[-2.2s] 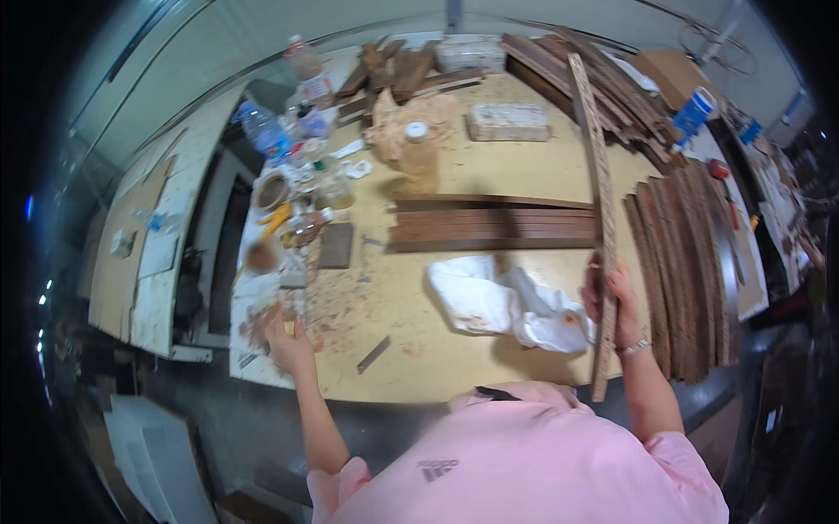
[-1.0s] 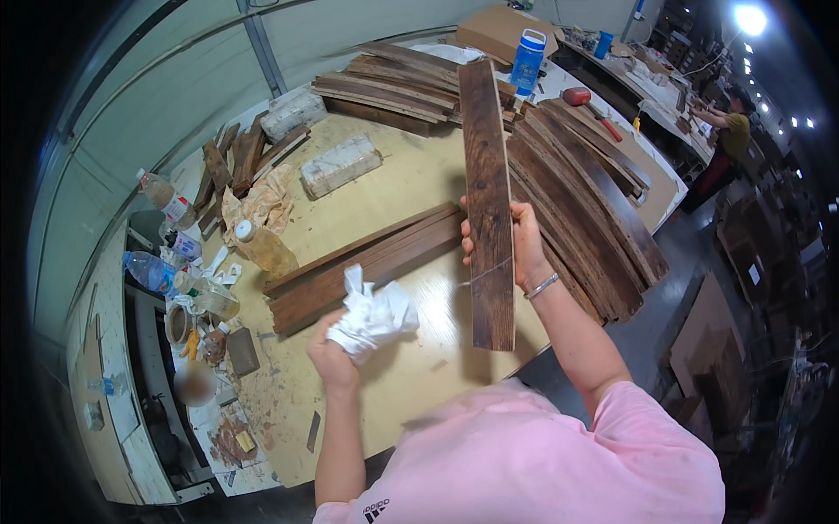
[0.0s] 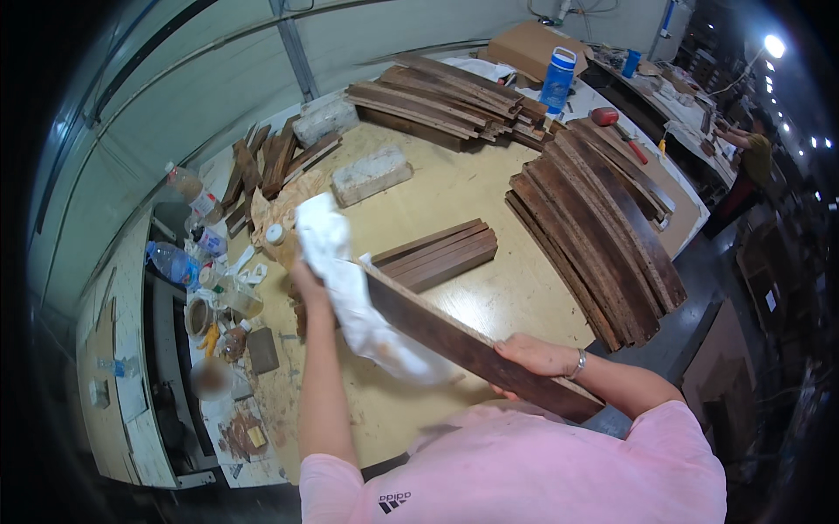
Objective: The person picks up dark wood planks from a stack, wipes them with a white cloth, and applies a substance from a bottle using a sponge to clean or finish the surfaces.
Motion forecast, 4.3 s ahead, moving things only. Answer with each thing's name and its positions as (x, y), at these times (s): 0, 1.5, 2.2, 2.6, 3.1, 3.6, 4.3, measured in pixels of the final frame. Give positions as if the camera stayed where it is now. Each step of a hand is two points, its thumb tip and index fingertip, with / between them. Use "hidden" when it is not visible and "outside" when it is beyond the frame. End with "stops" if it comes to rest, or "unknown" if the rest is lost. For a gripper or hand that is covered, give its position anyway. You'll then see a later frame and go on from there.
white cloth: (351, 295) (424, 356) (390, 361) (390, 369) stops
small yellow sponge: (257, 436) (257, 436) (257, 436) (260, 433) (257, 418) (334, 271) hidden
dark wood plank: (472, 351) (598, 237) stops
dark wood plank: (439, 269) (407, 290) (398, 316) (408, 331) (419, 309) (444, 319) (458, 275)
dark wood plank: (435, 258) (435, 258) (360, 304) (409, 293) stops
left hand: (318, 240)/(325, 225) (436, 379)/(431, 362) (407, 368)/(394, 354) (265, 433)/(257, 430) (264, 417)/(258, 417) (338, 278)/(335, 281) (477, 349)/(478, 348)
right hand: (497, 346)/(501, 379) (440, 291)/(438, 281) (442, 303)/(435, 297) (465, 326)/(471, 330) (475, 323)/(485, 337) (493, 339)/(500, 353) (492, 301)/(492, 316)

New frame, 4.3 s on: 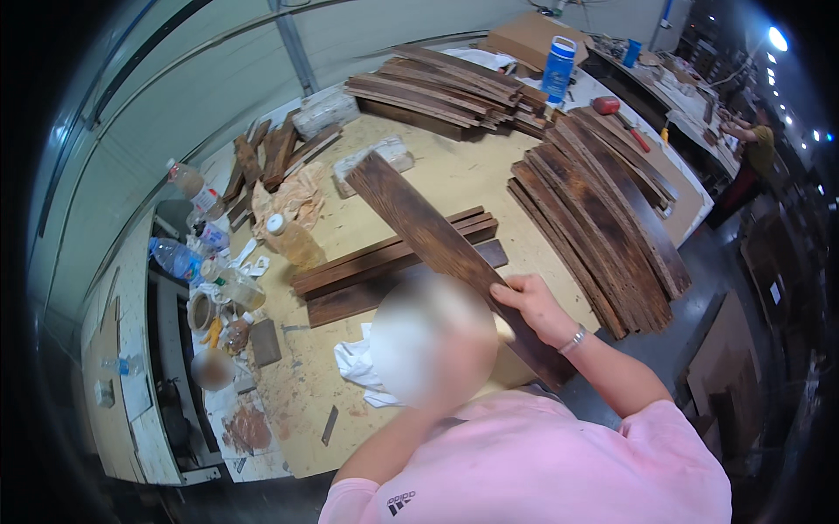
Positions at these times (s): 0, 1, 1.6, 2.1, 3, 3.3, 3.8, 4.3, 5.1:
white cloth: (374, 364) (374, 364) (374, 364) (374, 364) (374, 364) (374, 364) (374, 364) (457, 311) (329, 273)
small yellow sponge: hidden (483, 309) (305, 253) (557, 378) (329, 267) (254, 376) (258, 432) stops
dark wood plank: (455, 262) (462, 237) (461, 305) (464, 267) (457, 329) (466, 353) (442, 319) (461, 320) (461, 317)
left hand: (477, 339)/(478, 338) (467, 321)/(463, 311) (310, 258)/(307, 266) (540, 380)/(541, 370) (327, 275)/(324, 282) (257, 381)/(254, 383) (344, 384)/(327, 369) (451, 339)/(460, 307) (333, 293)/(327, 267)
right hand: (491, 289)/(492, 305) (487, 246)/(482, 265) (502, 315)/(504, 331) (457, 267)/(454, 280) (474, 345)/(473, 364) (494, 350)/(502, 361) (477, 334)/(479, 333) (503, 331)/(506, 327) (509, 333)/(513, 328)

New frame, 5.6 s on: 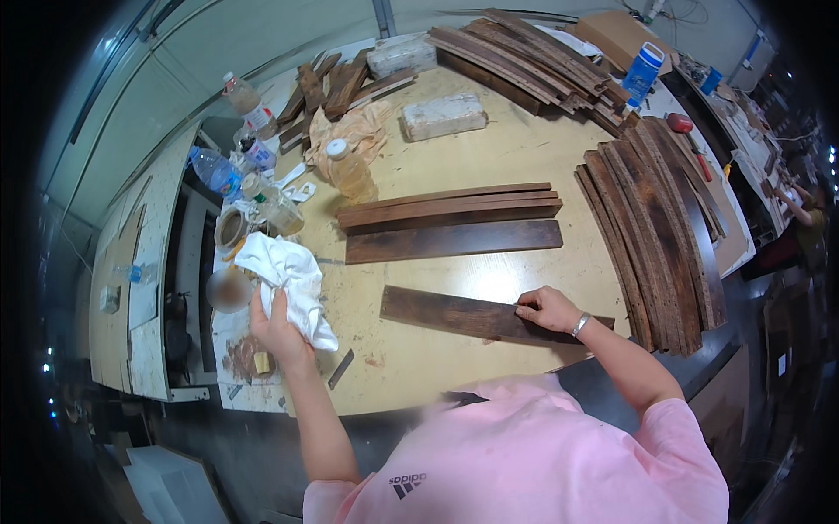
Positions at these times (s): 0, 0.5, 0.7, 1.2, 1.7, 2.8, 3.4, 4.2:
white cloth: (288, 286) (402, 281) (447, 310) (436, 301) (429, 292) (370, 288) (370, 273) (374, 276)
white-capped bottle of yellow liquid: (350, 172) (350, 172) (350, 172) (350, 172) (350, 172) (348, 173) (386, 164) (402, 160)
left hand: (279, 288)/(270, 272) (391, 292)/(386, 275) (415, 303)/(418, 294) (401, 308)/(408, 302) (387, 310)/(373, 283) (343, 299)/(338, 281) (346, 257)/(346, 237) (349, 268)/(354, 246)
right hand: (518, 312)/(521, 310) (479, 305)/(472, 274) (466, 297)/(460, 285) (462, 304)/(454, 273) (474, 275)/(455, 256) (338, 179)/(345, 163) (372, 219)/(374, 214) (378, 216)/(380, 206)

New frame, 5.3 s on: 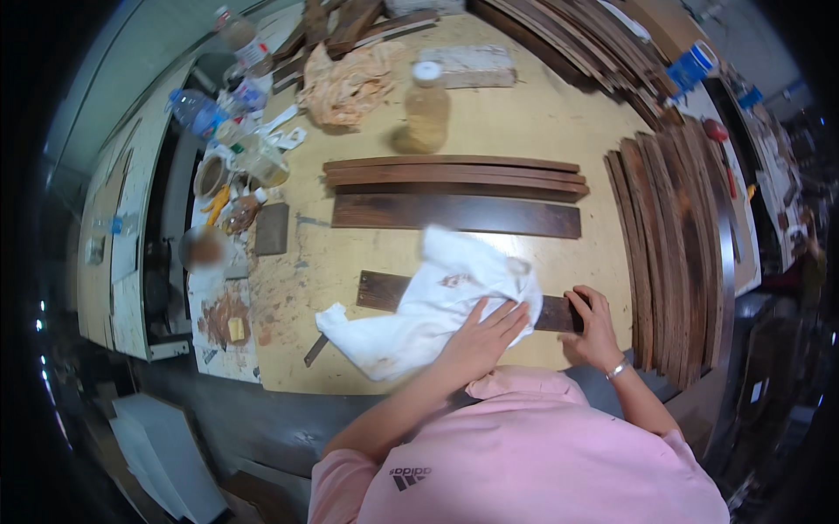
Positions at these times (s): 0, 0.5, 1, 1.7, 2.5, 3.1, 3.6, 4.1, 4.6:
white cloth: (439, 301) (510, 308) (498, 281) (376, 317) (501, 304) (591, 325) (548, 287) (434, 250) (402, 264)
dark wood plank: (472, 304) (455, 302) (490, 301) (488, 301) (513, 315) (527, 300) (559, 306) (547, 329) (517, 316)
left hand: (489, 344)/(513, 311) (546, 357)/(570, 327) (532, 331)/(549, 300) (432, 324)/(432, 290) (543, 384)/(563, 343) (584, 384)/(615, 357) (565, 344)/(593, 293) (424, 262)/(424, 225) (391, 260)/(388, 247)
right hand: (560, 339)/(568, 292) (578, 333)/(582, 296) (582, 336)/(595, 288) (583, 337)/(587, 302) (624, 337)/(606, 357) (653, 308)/(631, 321) (675, 309)/(642, 327) (640, 354)/(624, 362) (618, 371)/(610, 367)

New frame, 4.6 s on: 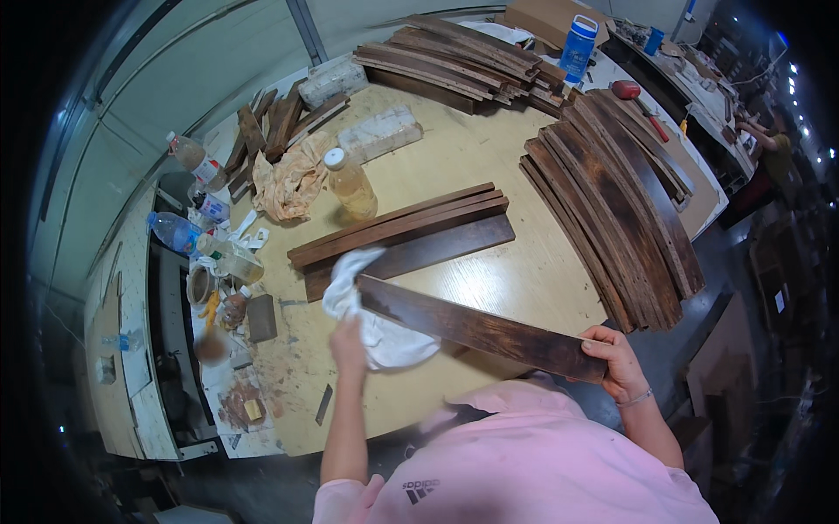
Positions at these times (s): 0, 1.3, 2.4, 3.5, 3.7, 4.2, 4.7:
white cloth: (374, 321) (439, 328) (443, 329) (461, 286) (440, 284) (363, 326) (417, 295)
dark wood plank: (478, 329) (616, 226) (611, 219) stops
dark wood plank: (401, 231) (401, 231) (404, 241) (473, 293) (468, 295) (491, 311) (466, 324)
left hand: (362, 320)/(359, 310) (357, 324)/(379, 313) (380, 346)/(391, 337) (499, 314)/(492, 275) (498, 321)/(499, 282) (297, 300)/(312, 296) (447, 327)/(451, 303)
right hand: (587, 340)/(580, 339) (627, 278)/(643, 247) (497, 226)/(510, 213) (596, 288)/(566, 304) (582, 291)/(560, 306) (624, 300)/(601, 312) (567, 357)/(544, 348)

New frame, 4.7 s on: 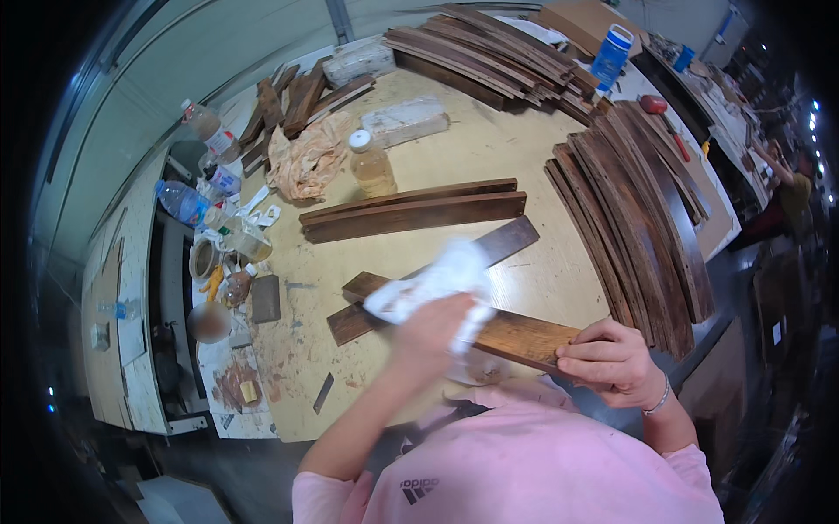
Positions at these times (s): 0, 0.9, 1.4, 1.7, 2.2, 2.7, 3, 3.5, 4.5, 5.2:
white cloth: (439, 295) (448, 307) (374, 307) (370, 307) (370, 307) (370, 307) (370, 307) (370, 307) (370, 307) (400, 287)
small yellow sponge: (249, 390) (249, 390) (249, 390) (249, 390) (247, 390) (381, 267) (484, 317) (439, 277) (248, 367) (249, 382)
dark wood plank: (485, 329) (478, 317) (501, 291) (563, 202) (459, 213) (432, 233) (468, 212) (451, 248) (478, 309) (648, 224)
left hand: (463, 328)/(470, 304) (503, 347)/(513, 327) (384, 290)/(359, 254) (271, 344)/(258, 335) (251, 395)/(244, 390) (387, 273)/(376, 252) (479, 328)/(476, 307) (437, 280)/(432, 267) (256, 363)/(246, 354) (406, 325)/(409, 312)
right hand: (582, 371)/(563, 361) (547, 390)/(549, 343) (562, 377)/(557, 340) (556, 328)/(543, 279) (481, 254)/(472, 247) (452, 244)/(447, 253) (480, 207)/(472, 215) (468, 256)/(466, 266) (487, 342)/(497, 307) (629, 224)/(629, 213)

